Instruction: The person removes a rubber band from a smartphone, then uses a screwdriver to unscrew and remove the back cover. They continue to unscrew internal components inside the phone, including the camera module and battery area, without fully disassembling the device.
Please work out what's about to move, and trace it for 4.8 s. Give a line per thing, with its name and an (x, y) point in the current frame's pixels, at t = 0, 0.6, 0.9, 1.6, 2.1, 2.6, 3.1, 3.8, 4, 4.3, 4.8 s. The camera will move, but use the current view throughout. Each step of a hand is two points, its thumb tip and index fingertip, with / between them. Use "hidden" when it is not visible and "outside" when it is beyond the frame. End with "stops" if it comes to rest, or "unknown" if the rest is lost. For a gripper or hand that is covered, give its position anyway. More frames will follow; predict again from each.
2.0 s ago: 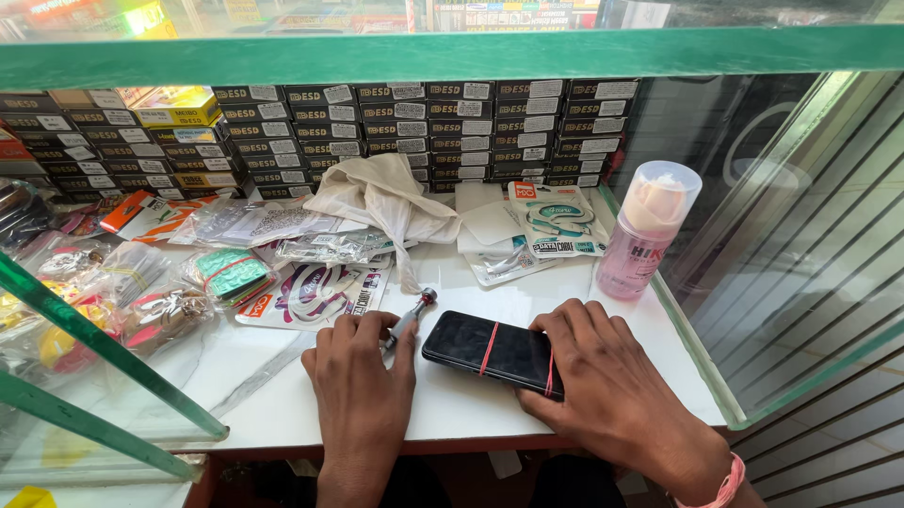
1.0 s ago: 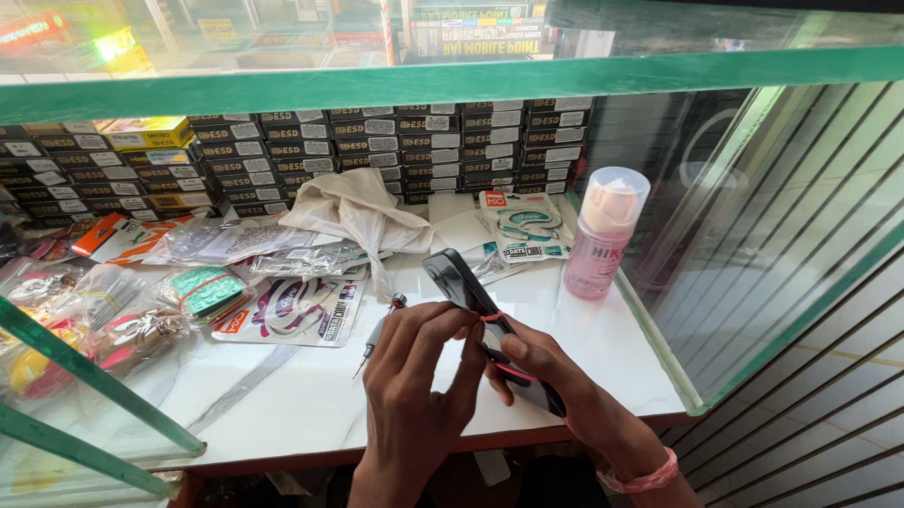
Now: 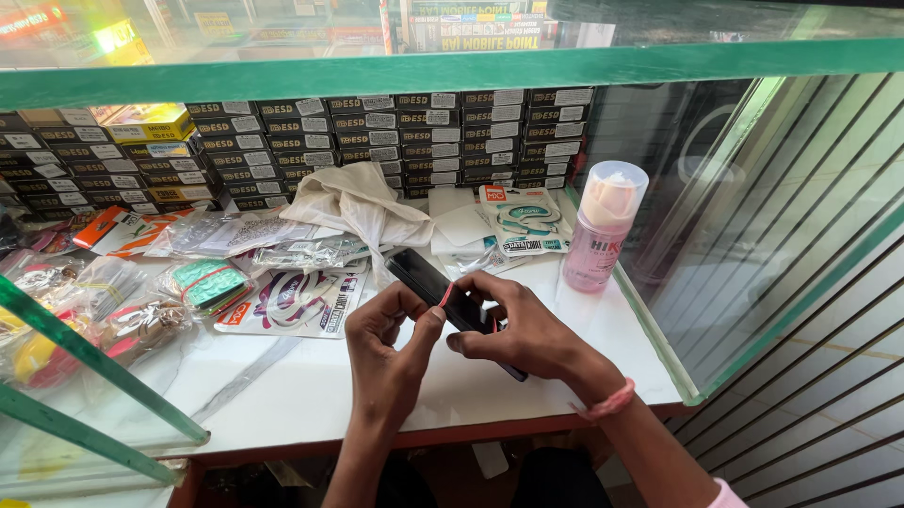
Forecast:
black smartphone: (452, 308) (458, 309) (464, 317) (470, 331) (476, 326) (498, 286) (497, 289) (506, 279) (512, 276) (527, 262) (513, 287)
phone back cover: hidden hidden hidden hidden (474, 330) (495, 286) (494, 289) (503, 281) (511, 276) (527, 262) (512, 289)
red rubber band: (446, 295) (446, 300) (427, 304) (364, 271) (306, 276) (459, 342) (478, 338) (498, 371) (504, 378) (485, 369) (416, 317)
red rubber band: (494, 325) hidden hidden hidden (524, 357) (526, 318) (526, 320) (511, 323) (518, 320) (494, 314) (457, 307)
left hand: (440, 312)/(428, 327) (443, 307)/(434, 320) (391, 289)/(390, 321) (367, 272)/(370, 229) (329, 235)/(308, 197) (508, 339)/(502, 304) (510, 340)/(502, 326) (549, 374)/(524, 376) (551, 396)/(529, 390) (527, 372)/(492, 398) (439, 308)/(460, 318)
right hand: (452, 345)/(451, 308) (466, 337)/(443, 287) (471, 345)/(440, 298) (490, 365)/(427, 312) (512, 357)/(429, 331) (506, 255)/(458, 295) (503, 259)/(457, 290) (508, 249)/(466, 272) (523, 238)/(470, 270) (548, 226)/(485, 248) (518, 269)/(466, 283)

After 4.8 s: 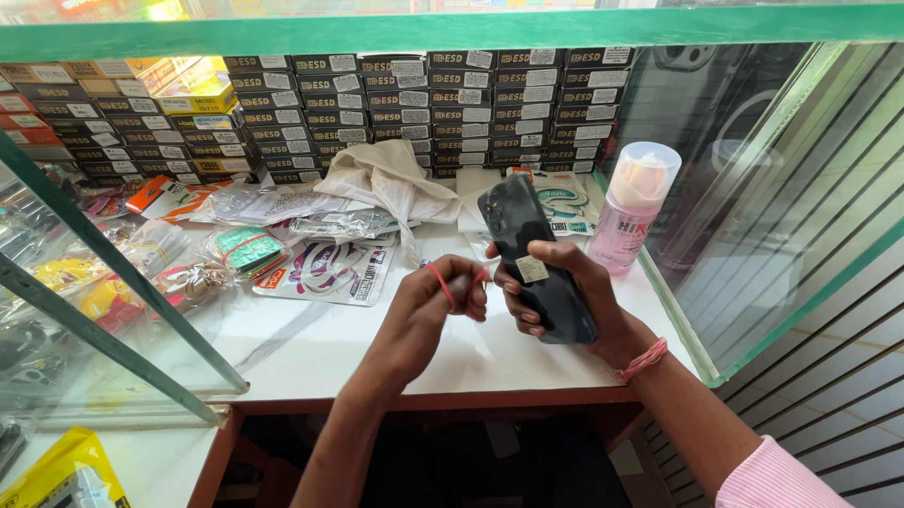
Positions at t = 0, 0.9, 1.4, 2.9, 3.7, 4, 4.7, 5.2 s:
black smartphone: (537, 261) (530, 280) (538, 270) (536, 267) (530, 278) (531, 295) (514, 305) (488, 274)
phone back cover: (535, 262) (524, 280) (535, 270) (532, 270) (529, 281) (531, 295) (514, 305) (488, 274)
red rubber band: (442, 285) (441, 268) (436, 264) hidden hidden (327, 276) stops
red rubber band: (482, 277) (476, 260) (472, 250) hidden hidden (342, 295) stops
left hand: (464, 277)/(484, 288) (492, 271)/(502, 276) (445, 252)/(491, 250) (422, 256)/(420, 248) (365, 242)/(359, 235) (466, 256)/(457, 225) (407, 245)/(451, 248) (418, 271)/(404, 235)
right hand: (542, 243)/(490, 256) (521, 292)/(490, 262) (532, 280)/(493, 254) (523, 267)/(480, 248) (531, 257)/(466, 257) (544, 244)/(464, 287) (524, 274)/(473, 305) (544, 263)/(496, 277)

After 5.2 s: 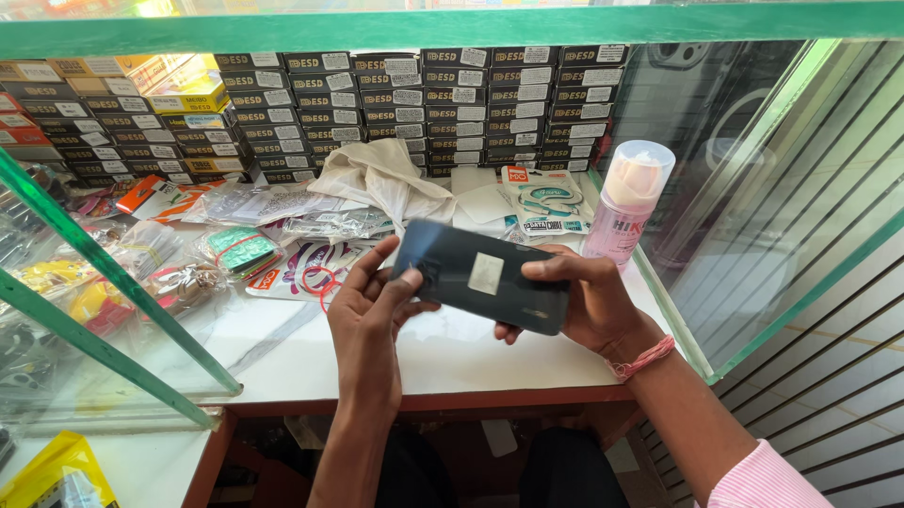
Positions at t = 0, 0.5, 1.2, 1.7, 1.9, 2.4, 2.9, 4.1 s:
black smartphone: (482, 277) (504, 260) (521, 286) (527, 291) (525, 293) (524, 299) (523, 296) (487, 345)
phone back cover: (482, 277) (504, 260) (518, 288) (523, 292) (521, 295) (520, 300) (518, 299) hidden
left hand: (412, 274)/(397, 238) (450, 311)/(442, 271) (496, 284)/(454, 225) (511, 276)/(475, 212) (502, 272)/(474, 220) (503, 274)/(473, 228) (488, 268)/(475, 236) (471, 393)/(478, 370)
right hand: (537, 265)/(490, 279) (532, 283)/(496, 216) (538, 270)/(483, 270) (548, 274)/(493, 281) (548, 275)/(493, 289) (549, 274)/(498, 302) (540, 264)/(488, 293) (502, 331)/(517, 287)

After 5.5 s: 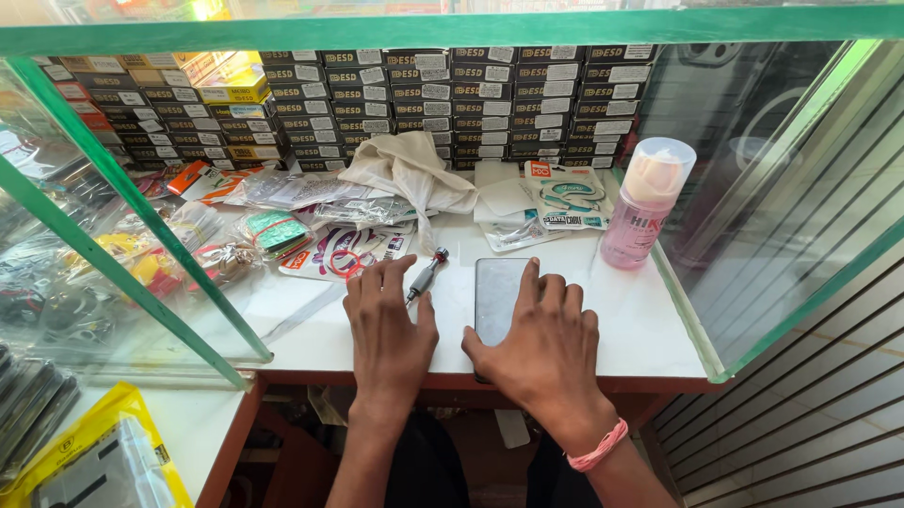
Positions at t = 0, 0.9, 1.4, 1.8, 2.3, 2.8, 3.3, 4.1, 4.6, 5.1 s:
black smartphone: (504, 310) (511, 293) (511, 292) (512, 297) (532, 296) stops
left hand: (423, 299)/(409, 258) (463, 277)/(447, 240) (446, 287)/(432, 259) (450, 245)/(481, 252) (497, 259)/(489, 212) (504, 257)/(486, 208) (510, 263)/(479, 195) (497, 260)/(483, 212) (495, 263)/(481, 211) (487, 259)/(478, 221)
right hand: (467, 335)/(538, 255) (465, 310)/(552, 279) (475, 297)/(531, 254) (479, 302)/(502, 253) (527, 270)/(498, 293) (523, 257)/(512, 294) (540, 254)/(506, 285) (524, 260)/(507, 299) (526, 259)/(506, 296) (526, 261)/(492, 269)

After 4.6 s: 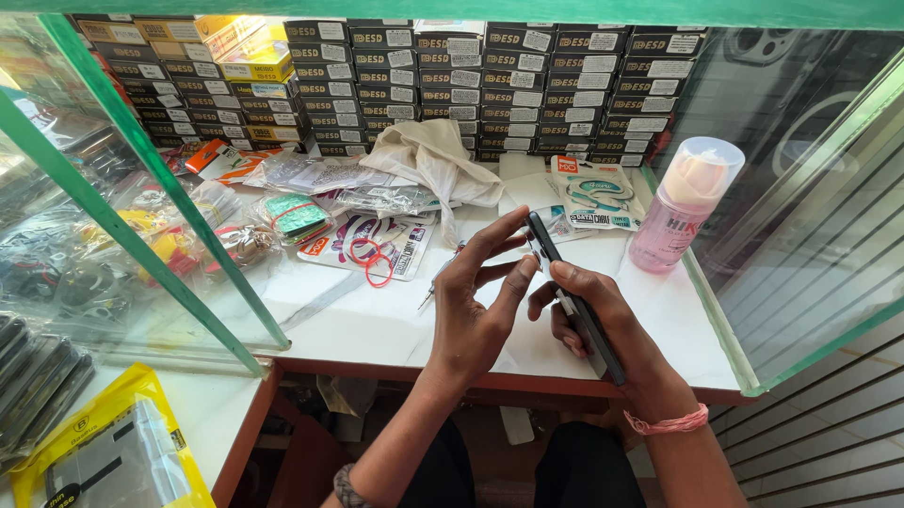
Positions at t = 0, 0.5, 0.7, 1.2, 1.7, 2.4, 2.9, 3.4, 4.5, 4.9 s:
black smartphone: (575, 298) (573, 298) (570, 300) (573, 299) (574, 298) (571, 287) (558, 295) (573, 293) (565, 294) (543, 309)
phone back cover: (568, 301) (566, 301) hidden hidden hidden hidden hidden (548, 301) (393, 295) (399, 296)
left hand: (533, 263)/(521, 207) (523, 259)/(514, 218) (522, 251)/(512, 221) (454, 261)/(462, 236) (361, 387)/(414, 380) (508, 244)/(507, 240) (517, 230)/(528, 247) (521, 252)/(525, 278) (408, 260)/(362, 250) (397, 239)/(413, 246)
right hand: (564, 261)/(538, 298) (565, 262)/(524, 268) (558, 267)/(522, 266) (559, 270)/(526, 261) (562, 268)/(530, 258) (558, 257)/(529, 257) (540, 274)/(539, 289) (564, 261)/(534, 257) (589, 246)/(536, 266) (559, 265)/(534, 285)

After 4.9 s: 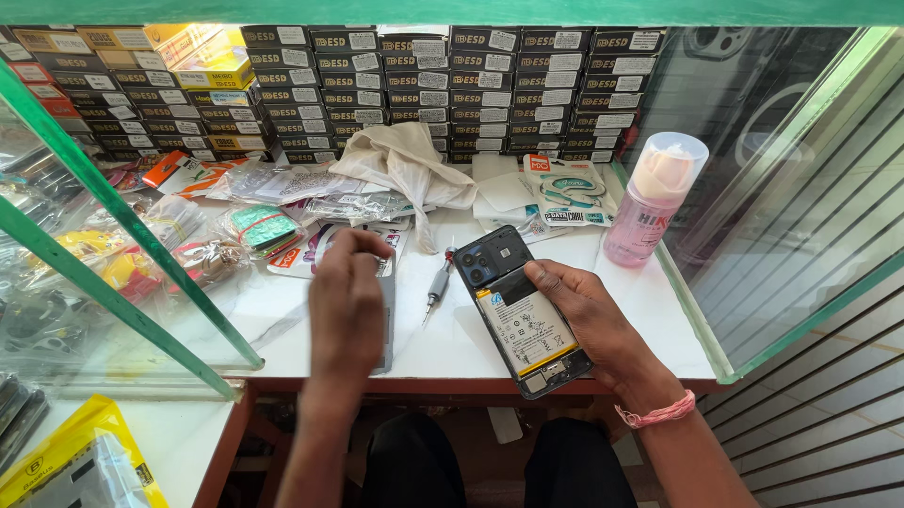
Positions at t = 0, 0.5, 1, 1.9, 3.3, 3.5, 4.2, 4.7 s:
black smartphone: (520, 312) (560, 274) (565, 281) (553, 298) (551, 303) (552, 305) (553, 278) (553, 271)
small gray screwdriver: (439, 284) (462, 272) (424, 256) stops
left hand: (368, 250)/(386, 255) (460, 274)/(460, 264) (468, 253)/(490, 253) (494, 262)/(497, 243) (490, 272)/(489, 256) (489, 277)/(489, 260) (496, 272)/(496, 254) (496, 275)/(496, 259)
right hand: (533, 268)/(510, 288) (578, 250)/(546, 239) (548, 278)/(567, 217) (523, 293)/(537, 248) (510, 313)/(550, 244) (513, 319)/(556, 241) (535, 314)/(557, 217) (528, 302)/(566, 229)

